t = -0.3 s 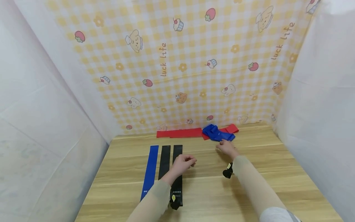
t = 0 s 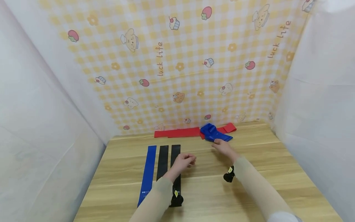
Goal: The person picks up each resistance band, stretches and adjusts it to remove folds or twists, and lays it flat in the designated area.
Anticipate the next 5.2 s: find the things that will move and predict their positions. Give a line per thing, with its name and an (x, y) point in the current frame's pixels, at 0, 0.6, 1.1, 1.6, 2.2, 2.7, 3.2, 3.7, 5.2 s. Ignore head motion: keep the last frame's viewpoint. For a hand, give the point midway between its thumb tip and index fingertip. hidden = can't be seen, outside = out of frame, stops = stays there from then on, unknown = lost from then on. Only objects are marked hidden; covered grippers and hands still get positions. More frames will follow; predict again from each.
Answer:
blue resistance band: (213, 133) (207, 137) (207, 144) (204, 147) (199, 149) (191, 158) (191, 163) (195, 172) (194, 160)
left hand: (193, 159) (194, 153) (194, 157) (190, 158) (185, 154) (178, 156) (171, 158) (172, 181) (172, 173)
right hand: (212, 143) (202, 154) (195, 164) (199, 163) (195, 159) (197, 156) (198, 165) (211, 189) (215, 141)

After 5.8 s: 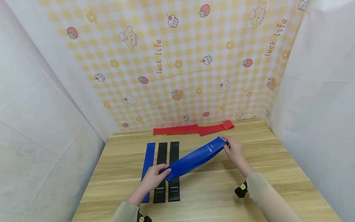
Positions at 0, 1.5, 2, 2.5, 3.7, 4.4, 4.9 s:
blue resistance band: (195, 159) (192, 171) (192, 169) (191, 169) (190, 167) (185, 165) (182, 168)
left hand: (168, 174) (167, 183) (167, 178) (166, 174) (159, 173) (153, 157) (155, 151)
right hand: (222, 141) (214, 154) (216, 156) (215, 156) (216, 153) (215, 170) (209, 182)

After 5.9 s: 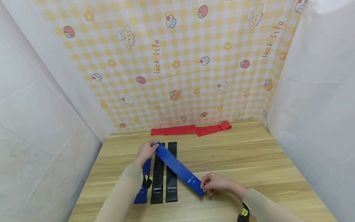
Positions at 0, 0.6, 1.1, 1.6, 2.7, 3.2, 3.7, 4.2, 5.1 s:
blue resistance band: (179, 168) (179, 167) (180, 166) (181, 167) (184, 168) (184, 168) (184, 169) (185, 173) (185, 173)
left hand: (156, 146) (161, 139) (167, 136) (172, 136) (179, 138) (179, 138) (180, 142) (181, 151) (184, 154)
right hand: (201, 192) (194, 196) (189, 199) (186, 201) stops

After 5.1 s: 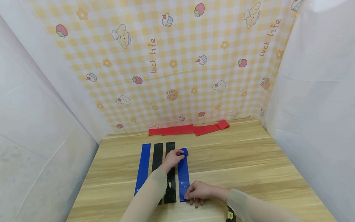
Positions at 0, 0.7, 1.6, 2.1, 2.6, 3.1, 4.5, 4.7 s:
red resistance band: (211, 128) (211, 128) (211, 128) (211, 128) (209, 130) (202, 138) (195, 143) (195, 141)
left hand: (182, 155) (179, 150) (180, 149) (182, 148) (183, 147) (183, 148) (186, 141) (184, 137)
right hand: (184, 201) (187, 199) (194, 144) (192, 141) (192, 141) (188, 151) (196, 146) (198, 143)

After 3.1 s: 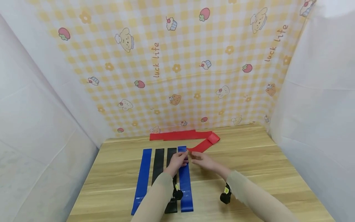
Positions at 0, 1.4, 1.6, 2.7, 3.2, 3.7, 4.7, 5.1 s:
red resistance band: (205, 144) (198, 149) (198, 148) (193, 151) (194, 159) (193, 161) (185, 152) (184, 151)
left hand: (186, 154) (189, 147) (187, 143) (170, 140) (164, 144) (160, 147) (151, 151) (151, 153)
right hand: (190, 157) (199, 152) (201, 149) (193, 156) (196, 165) (201, 167) (212, 153) (210, 143)

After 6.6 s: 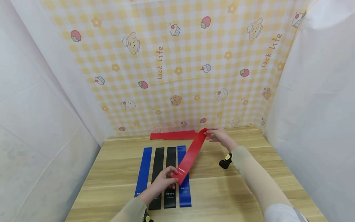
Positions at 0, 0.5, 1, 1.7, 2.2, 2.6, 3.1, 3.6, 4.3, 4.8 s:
red resistance band: (191, 155) (195, 159) (196, 161) (197, 162) (197, 162) (197, 163) (198, 165) (198, 167) (197, 170) (197, 170)
left hand: (176, 177) (182, 184) (185, 189) (187, 189) (191, 191) (194, 194) (198, 196) (199, 198) (198, 201) (198, 201)
right hand: (205, 131) (205, 131) (203, 133) (202, 133) (201, 131) (199, 132) (196, 134) (194, 136) (195, 139) (195, 140)

